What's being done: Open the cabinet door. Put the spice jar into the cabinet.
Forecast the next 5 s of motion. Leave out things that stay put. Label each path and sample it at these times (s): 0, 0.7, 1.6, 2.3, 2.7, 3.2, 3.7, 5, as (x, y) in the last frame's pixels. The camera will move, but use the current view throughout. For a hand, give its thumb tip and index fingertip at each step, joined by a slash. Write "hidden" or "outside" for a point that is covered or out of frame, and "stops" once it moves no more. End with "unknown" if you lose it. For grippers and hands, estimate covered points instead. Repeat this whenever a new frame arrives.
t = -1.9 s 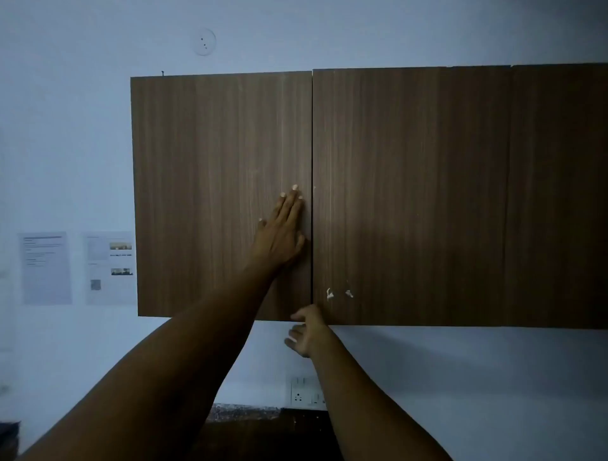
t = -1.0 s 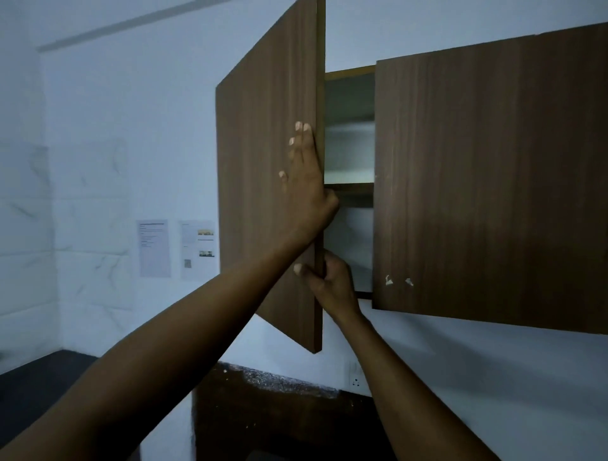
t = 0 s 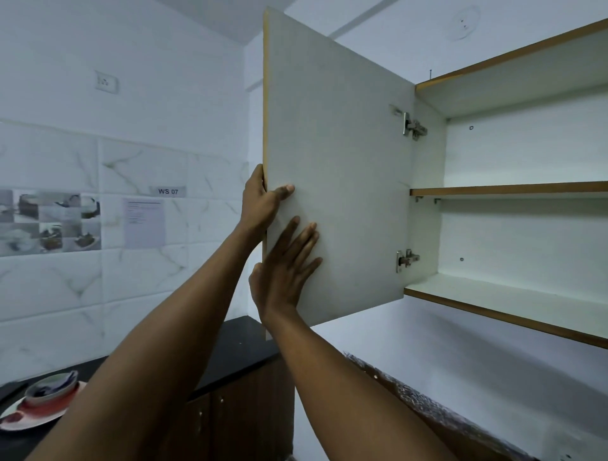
wooden cabinet door with white inner face: (344, 176) (341, 241) stops
left hand: (291, 188)/(279, 173) (328, 177)/(308, 122) outside unknown
right hand: (266, 265)/(301, 229) (327, 238)/(352, 202) outside unknown

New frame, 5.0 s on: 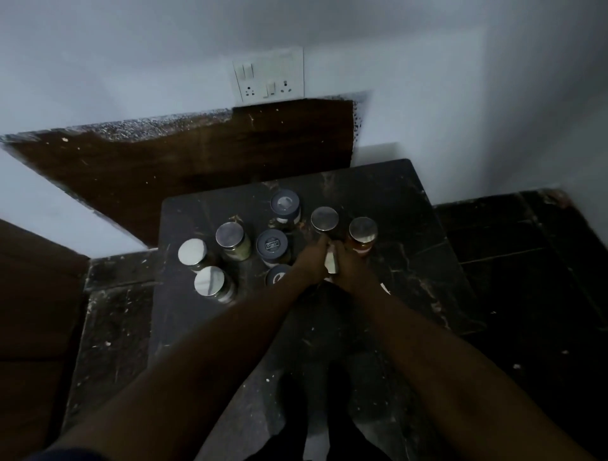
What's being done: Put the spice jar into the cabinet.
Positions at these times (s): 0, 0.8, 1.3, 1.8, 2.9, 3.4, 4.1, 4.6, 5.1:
silver-lidded jar of dark cloves: (330, 261) (338, 228) outside hidden outside outside outside stops
left hand: (333, 265)/(328, 243) (323, 225)/(323, 217) outside unknown
right hand: (326, 272)/(330, 246) (350, 227)/(343, 221) outside unknown

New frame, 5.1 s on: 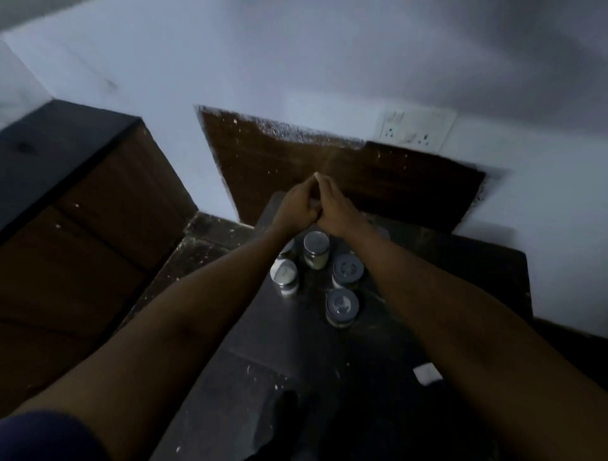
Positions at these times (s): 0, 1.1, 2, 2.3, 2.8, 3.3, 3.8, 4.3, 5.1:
gray-lidded jar of coriander powder: (347, 273) (353, 269) (371, 146) outside outside outside outside outside outside
left hand: (318, 208)/(321, 182) (339, 268)/(344, 257) (347, 148)/(344, 129) outside outside outside outside outside outside
right hand: (319, 216)/(321, 174) (357, 276)/(366, 260) (384, 145)/(388, 134) outside outside outside outside outside outside

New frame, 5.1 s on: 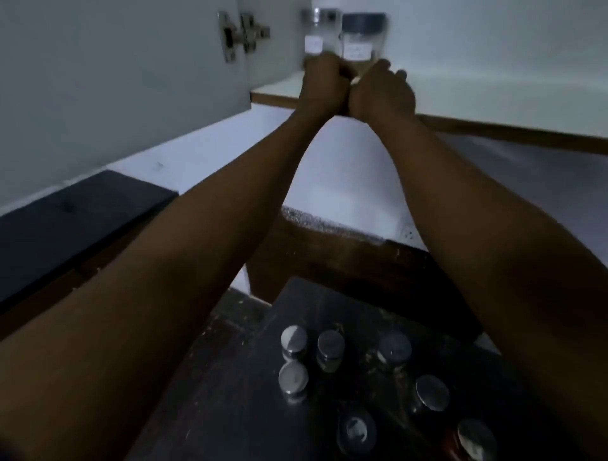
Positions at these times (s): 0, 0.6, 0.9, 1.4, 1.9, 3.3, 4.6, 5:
silver-lidded jar of brown spice: (294, 382) (294, 382) (294, 386) (297, 389) (300, 354) (387, 57) (407, 52) (407, 53)
left hand: (339, 81)/(349, 89) (305, 300)/(305, 283) (291, 372)/(294, 355) (278, 390)/(281, 383) (280, 356)/(283, 350) (365, 57)/(359, 60) (383, 63)/(385, 60) (379, 61)/(383, 60)
right hand: (361, 88)/(387, 70) (301, 313)/(308, 282) (291, 383)/(295, 357) (291, 389)/(301, 376) (301, 349)/(304, 339) (393, 47)/(400, 51) (417, 51)/(422, 57) (417, 51)/(422, 57)

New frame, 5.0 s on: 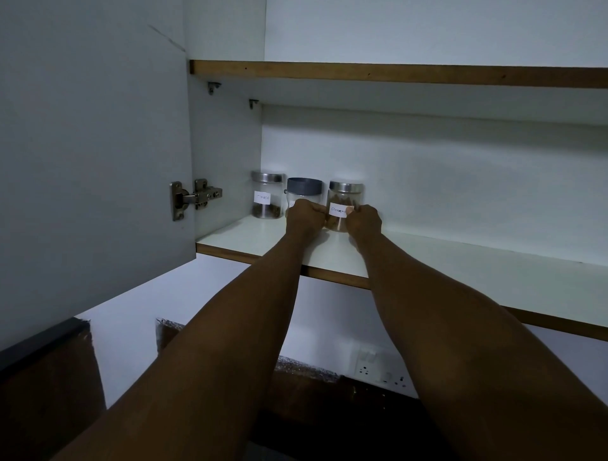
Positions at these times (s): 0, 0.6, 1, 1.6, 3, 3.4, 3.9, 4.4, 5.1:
silver-lidded jar of red chilli powder: outside outside outside outside outside outside (536, 399) (439, 247) (387, 218)
left hand: (321, 214)/(324, 213) (320, 215)/(316, 221) (377, 288)/(383, 272) outside outside outside (516, 386)/(506, 360) (418, 231)/(420, 221) (376, 222)/(364, 223)
right hand: (352, 209)/(355, 212) (349, 220)/(388, 219) (395, 300)/(394, 269) outside outside outside outside (481, 248)/(484, 231) (399, 226)/(412, 215)

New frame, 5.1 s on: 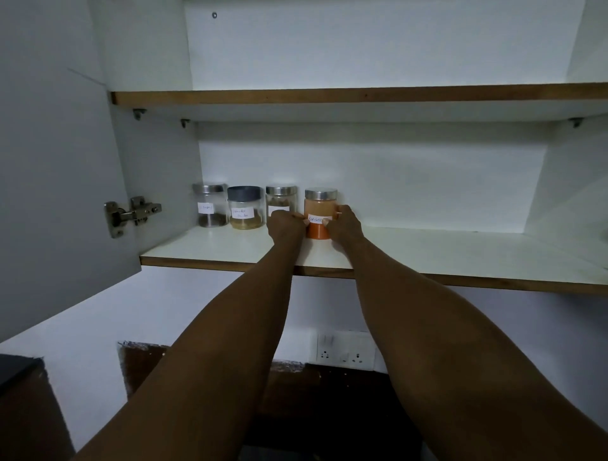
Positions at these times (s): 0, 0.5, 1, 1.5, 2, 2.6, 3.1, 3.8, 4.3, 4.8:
gray-lidded jar of black pepper: outside outside outside outside outside outside outside outside outside (339, 371)
left hand: (307, 218)/(298, 220) (308, 218)/(301, 218) (307, 221)/(303, 219) (303, 219)/(301, 221) (299, 225)/(297, 228) (319, 361)/(325, 344) outside outside outside/(322, 459) (312, 399)/(311, 376)
right hand: (325, 219)/(337, 209) (322, 216)/(332, 209) (319, 214)/(330, 208) (321, 214)/(330, 209) (321, 230)/(347, 215) (331, 362)/(329, 338) outside outside outside (361, 393)/(367, 367)

